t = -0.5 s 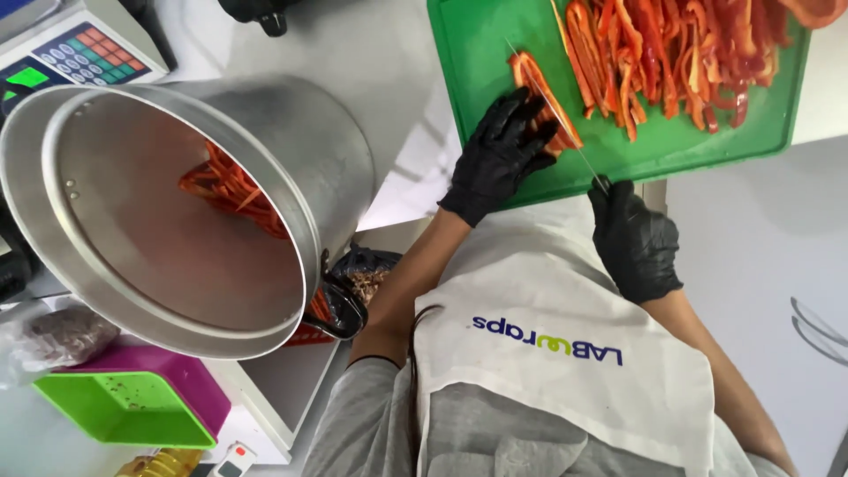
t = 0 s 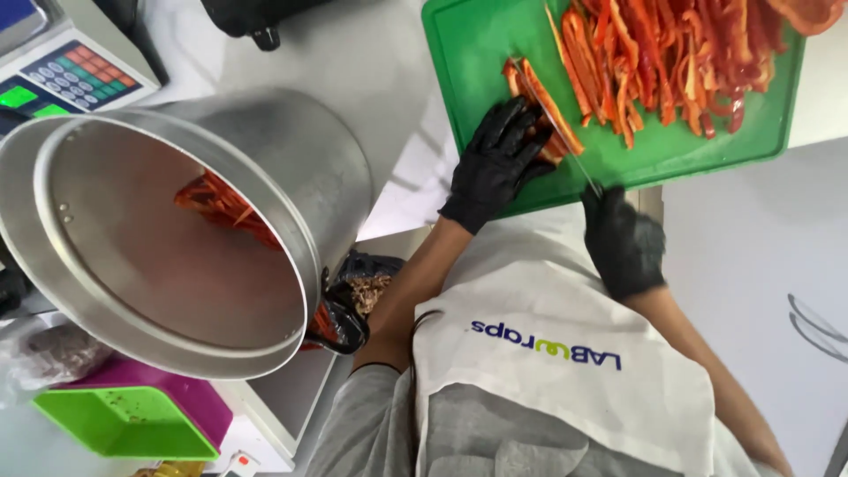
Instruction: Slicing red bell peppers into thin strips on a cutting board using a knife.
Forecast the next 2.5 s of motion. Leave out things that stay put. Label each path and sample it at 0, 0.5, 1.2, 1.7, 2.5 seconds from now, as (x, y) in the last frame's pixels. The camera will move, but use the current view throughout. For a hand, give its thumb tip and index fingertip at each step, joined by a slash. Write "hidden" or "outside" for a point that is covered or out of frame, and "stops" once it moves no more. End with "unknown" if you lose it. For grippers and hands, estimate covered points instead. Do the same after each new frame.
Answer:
kitchen knife: (566, 143) (595, 187) (564, 120) (598, 139) (568, 162)
thin red bell pepper strip: (553, 105) (553, 105) (560, 107) (582, 92) (579, 84)
right hand: (585, 196)/(605, 197) (623, 243)/(642, 247) (582, 173)/(604, 177) (624, 190)/(645, 195) (590, 226)/(609, 231)

